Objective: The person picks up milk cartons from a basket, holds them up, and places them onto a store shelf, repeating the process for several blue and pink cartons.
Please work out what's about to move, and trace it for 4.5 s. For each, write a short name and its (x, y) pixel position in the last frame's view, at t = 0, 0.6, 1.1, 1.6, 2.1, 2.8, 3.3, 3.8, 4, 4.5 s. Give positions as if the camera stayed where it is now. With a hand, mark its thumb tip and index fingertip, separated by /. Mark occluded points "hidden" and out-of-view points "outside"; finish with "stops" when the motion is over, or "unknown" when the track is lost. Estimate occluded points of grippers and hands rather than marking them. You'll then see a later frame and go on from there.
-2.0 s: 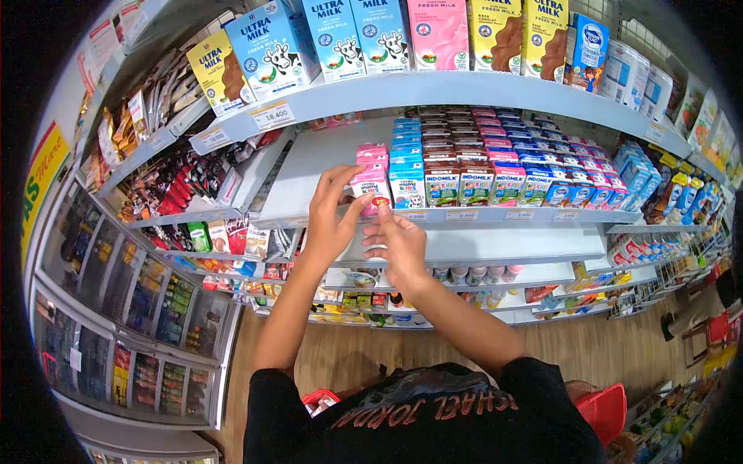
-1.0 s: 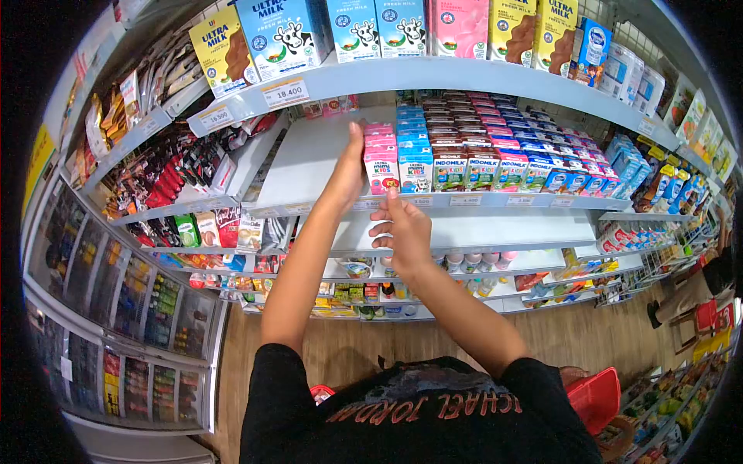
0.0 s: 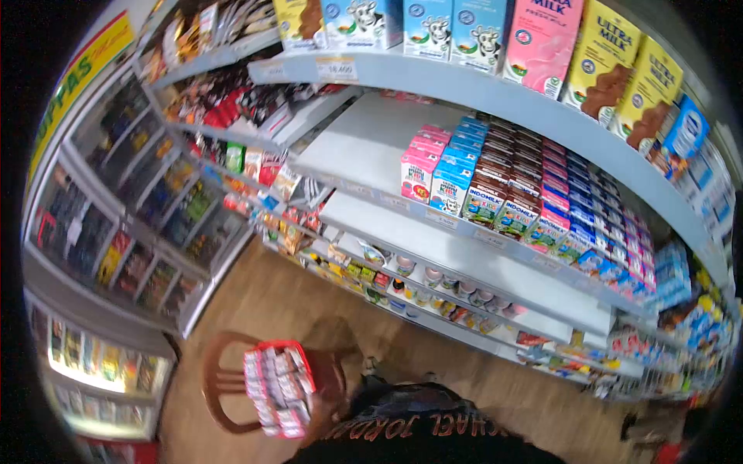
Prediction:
small pink Ultra Mimi Kids milk carton: hidden hidden (284, 416) (284, 416) (282, 414) (268, 408) (240, 423) (241, 441) (254, 440) (361, 383)
left hand: (334, 389)/(338, 383) (354, 446)/(346, 446) outside (308, 442)/(313, 437) (290, 416)/(291, 409) (265, 426)/(271, 417) (240, 437)/(240, 427) (239, 458)/(240, 444) (248, 457)/(250, 441) (353, 401)/(350, 381)
right hand: (468, 409)/(464, 410) (473, 347)/(471, 349) (394, 392)/(392, 386) (284, 414)/(272, 412) (279, 418)/(269, 413) (260, 404)/(250, 397) (227, 419)/(215, 409) (231, 443)/(218, 428) (246, 442)/(233, 424) (365, 387)/(358, 362)

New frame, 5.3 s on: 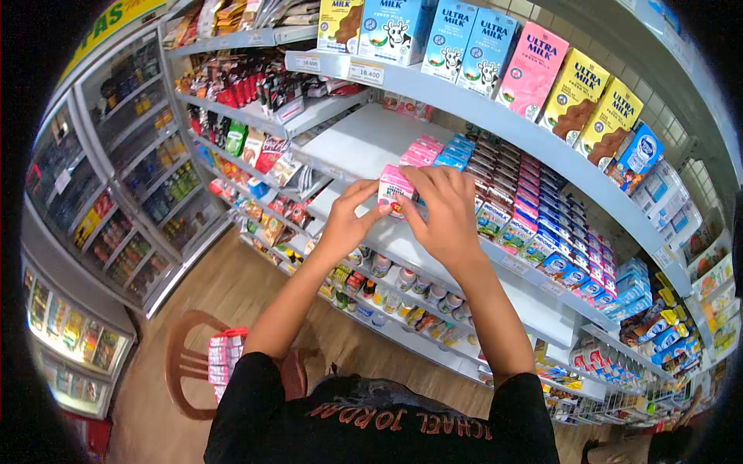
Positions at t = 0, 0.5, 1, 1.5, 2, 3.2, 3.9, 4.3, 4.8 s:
small pink Ultra Mimi Kids milk carton: (395, 190) (403, 173) (409, 173) stops
left hand: (388, 208)/(387, 181) (395, 187)/(396, 166) (401, 191)/(402, 162) (386, 191)/(385, 148) (297, 379)/(299, 380) outside/(298, 463) (253, 424)/(253, 432) (256, 415)/(256, 411) (235, 421)/(239, 414)
right hand: (406, 199)/(408, 170) (407, 172)/(410, 149) (410, 172)/(412, 153) (416, 273)/(412, 259) (425, 409)/(425, 409) (324, 386)/(321, 380) (242, 419)/(228, 417) (243, 412)/(234, 405) (226, 401)/(220, 397)

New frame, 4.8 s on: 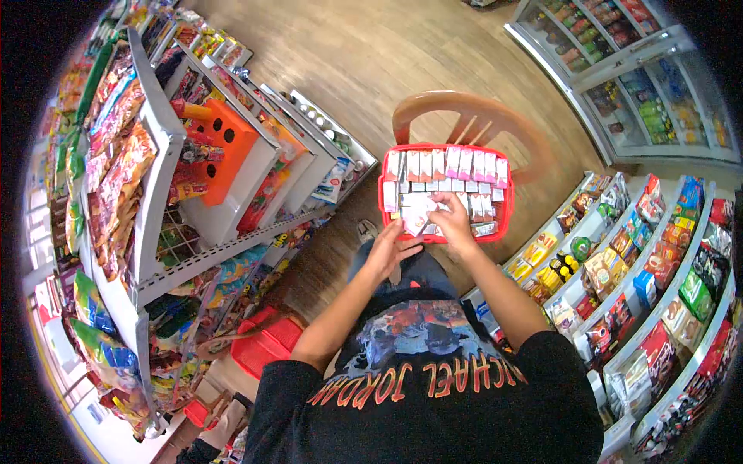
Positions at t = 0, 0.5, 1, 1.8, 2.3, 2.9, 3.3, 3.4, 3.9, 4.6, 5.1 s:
small pink Ultra Mimi Kids milk carton: (418, 216) (402, 253) (360, 294) (419, 456) outside outside outside outside outside outside outside
left hand: (398, 218)/(408, 217) (372, 270)/(388, 252) (325, 301)/(349, 283) (397, 457)/(417, 447) outside outside outside outside outside outside outside
right hand: (429, 209)/(434, 196) (416, 258)/(422, 231) (362, 319)/(384, 285) outside outside outside outside outside outside outside outside

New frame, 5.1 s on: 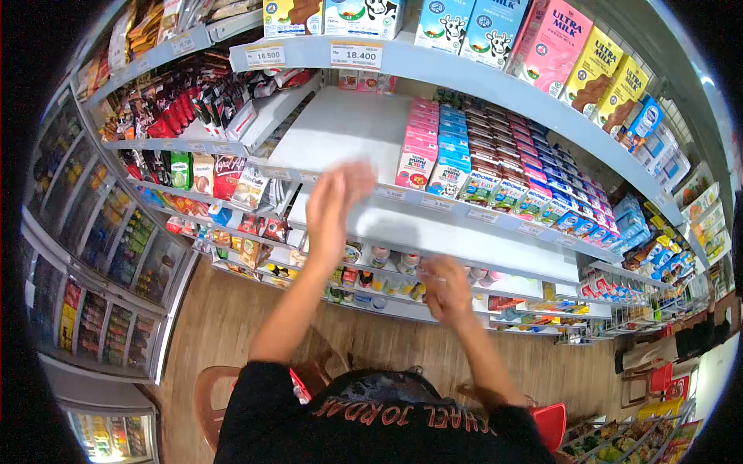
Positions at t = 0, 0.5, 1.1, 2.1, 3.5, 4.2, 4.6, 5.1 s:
small pink Ultra Mimi Kids milk carton: hidden hidden (308, 453) (308, 453) outside outside (370, 417) (434, 350)
left hand: (340, 178)/(359, 167) (314, 421)/(313, 423) (389, 452)/(387, 452) outside/(330, 456) outside outside (371, 433)/(354, 416) (434, 351)/(409, 331)
right hand: (433, 282)/(426, 272) (458, 383)/(458, 381) (431, 325)/(427, 324) (308, 454)/(303, 447) outside outside (392, 433)/(352, 407) (452, 365)/(420, 326)

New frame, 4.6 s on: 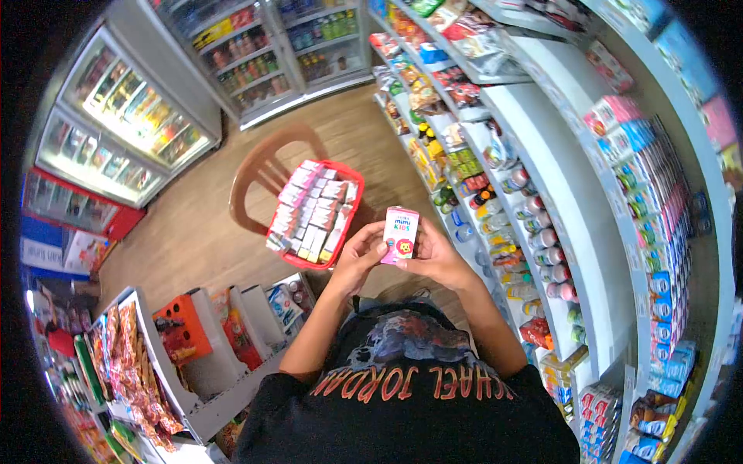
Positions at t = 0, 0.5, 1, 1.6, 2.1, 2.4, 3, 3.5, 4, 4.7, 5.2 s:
small pink Ultra Mimi Kids milk carton: (399, 235) (498, 242) (552, 158) (599, 116) stops
left hand: (386, 242)/(390, 222) (506, 236)/(505, 206) (562, 156)/(574, 132) (604, 109)/(621, 95) (610, 111)/(623, 97) (611, 111)/(625, 97) (612, 107)/(620, 89) (621, 67)/(624, 89) (636, 77)/(647, 111) (616, 69)/(626, 98) (409, 210)/(408, 211)
right hand: (399, 261)/(400, 212) (503, 266)/(513, 214) (551, 176)/(567, 162) (598, 125)/(604, 144) (604, 123)/(602, 140) (606, 124)/(602, 141) (607, 130)/(614, 142) (603, 130)/(626, 111) (605, 134)/(626, 113) (605, 152)/(620, 134) (469, 322)/(469, 322)

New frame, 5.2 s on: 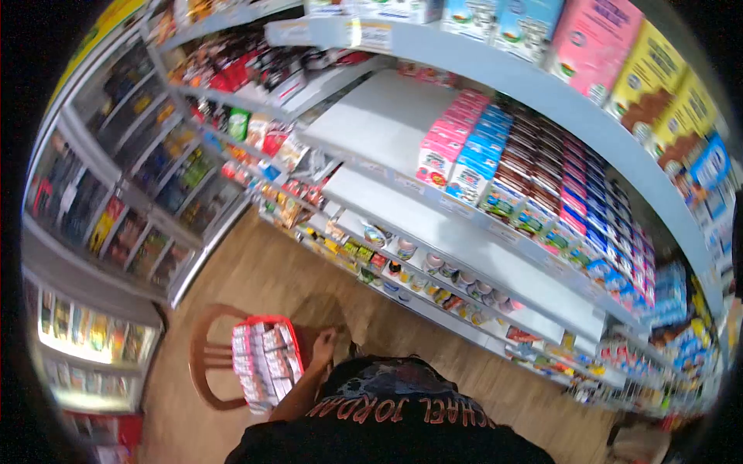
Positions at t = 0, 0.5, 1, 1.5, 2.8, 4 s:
left hand: (334, 333)/(335, 332) (360, 430)/(365, 435) (358, 447)/(367, 450) (308, 445)/(315, 445) (265, 410)/(257, 415) (250, 383)/(250, 373)
right hand: (453, 375)/(454, 374) (452, 326)/(451, 325) (407, 360)/(411, 360) (328, 371)/(326, 364) (249, 401)/(230, 399) (253, 379)/(231, 375)

